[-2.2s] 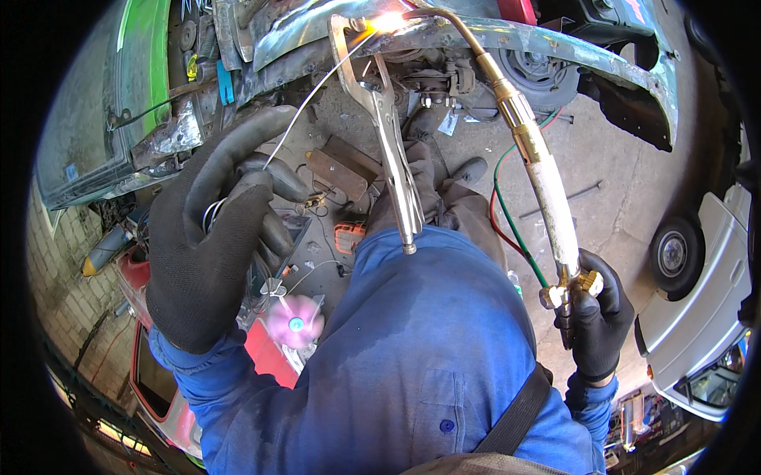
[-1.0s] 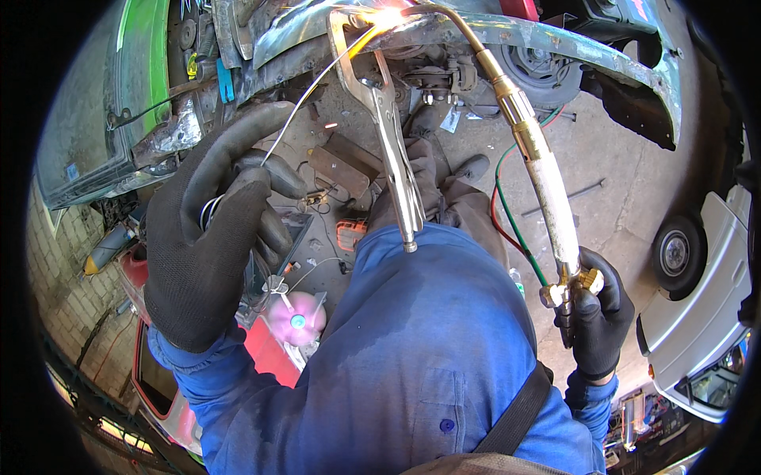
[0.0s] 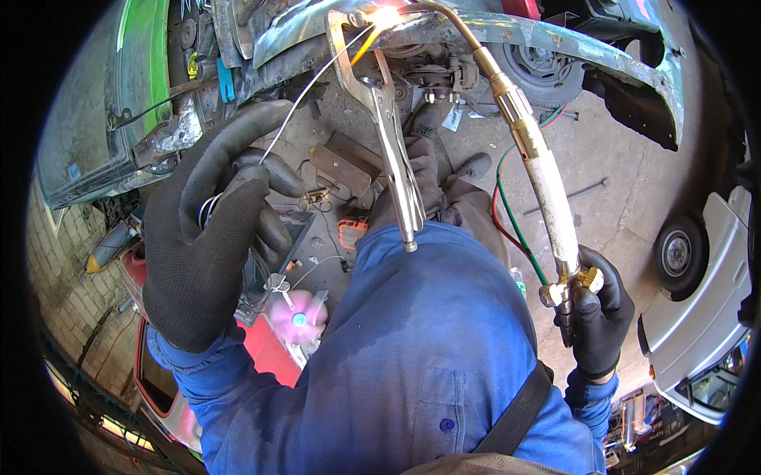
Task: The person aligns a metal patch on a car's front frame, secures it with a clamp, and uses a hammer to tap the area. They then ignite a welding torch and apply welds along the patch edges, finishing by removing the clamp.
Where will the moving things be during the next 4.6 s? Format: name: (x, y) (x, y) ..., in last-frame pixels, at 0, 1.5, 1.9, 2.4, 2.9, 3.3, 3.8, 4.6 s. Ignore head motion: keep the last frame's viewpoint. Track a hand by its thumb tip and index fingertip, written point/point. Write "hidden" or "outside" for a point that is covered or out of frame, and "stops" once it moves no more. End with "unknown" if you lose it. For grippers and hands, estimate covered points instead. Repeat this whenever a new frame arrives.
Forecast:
brass gas welding torch: (527, 135) (525, 140) (690, 176) (722, 199) (735, 157) (721, 111) (715, 90) hidden
thin filler wire with coiled end: (288, 120) (282, 118) (267, 118) (258, 140) (276, 71) (357, 5) (490, 40) (180, 44)
left hand: (256, 175)/(274, 119) (248, 174)/(263, 119) (224, 219)/(236, 138) (243, 254)/(245, 175) (262, 158)/(265, 97) (346, 190)/(326, 79) (488, 208)/(439, 97) (190, 110)/(180, 70)
right hand: (584, 292)/(580, 251) (588, 296)/(583, 256) (667, 324)/(655, 274) (668, 352)/(662, 299) (690, 334)/(674, 284) (736, 287)/(713, 226) (748, 288)/(713, 218) unknown

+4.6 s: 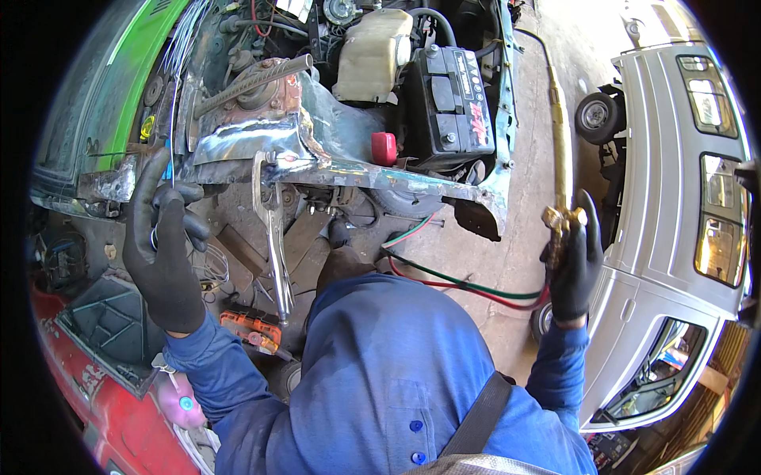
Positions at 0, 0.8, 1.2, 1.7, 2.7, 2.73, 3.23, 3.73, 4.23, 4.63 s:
brass gas welding torch: (560, 133) (501, 103) (503, 106) (496, 112) stops
thin filler wire with coiled end: (172, 137) (173, 160) (178, 155) (160, 176) (188, 250) (185, 244) (187, 232) (171, 109) hidden hidden
left hand: (170, 194)/(164, 154) (176, 199)/(165, 166) (178, 198)/(167, 161) (169, 230)/(153, 187) (227, 330)/(192, 293) (222, 322)/(190, 287) (202, 271)/(187, 251) (167, 138)/(167, 119) (183, 72)/(183, 64) (191, 61)/(168, 51)
right hand: (580, 221)/(581, 194) (491, 161)/(522, 132) (494, 165)/(522, 140) (486, 196)/(511, 154) (450, 300)/(443, 266) (447, 299)/(439, 264) (354, 277)/(331, 233) (308, 277)/(280, 229) (322, 270)/(300, 223) (322, 273)/(303, 219)

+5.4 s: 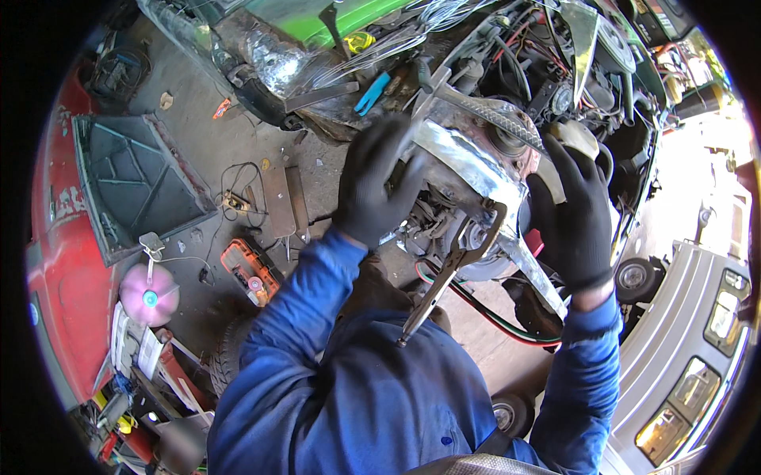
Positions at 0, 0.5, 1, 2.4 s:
hammer with rebar handle: (482, 110) (478, 105) (537, 121) (598, 280)
flat steel bar: (321, 95) (320, 95) (320, 94) (512, 176)
left hand: (417, 155)/(411, 118) (290, 117)/(286, 119) (292, 95)/(294, 102) (495, 149)/(477, 141)
right hand: (535, 185)/(548, 142) (520, 134)/(525, 123) (578, 164)/(592, 167) (577, 333)/(572, 315)

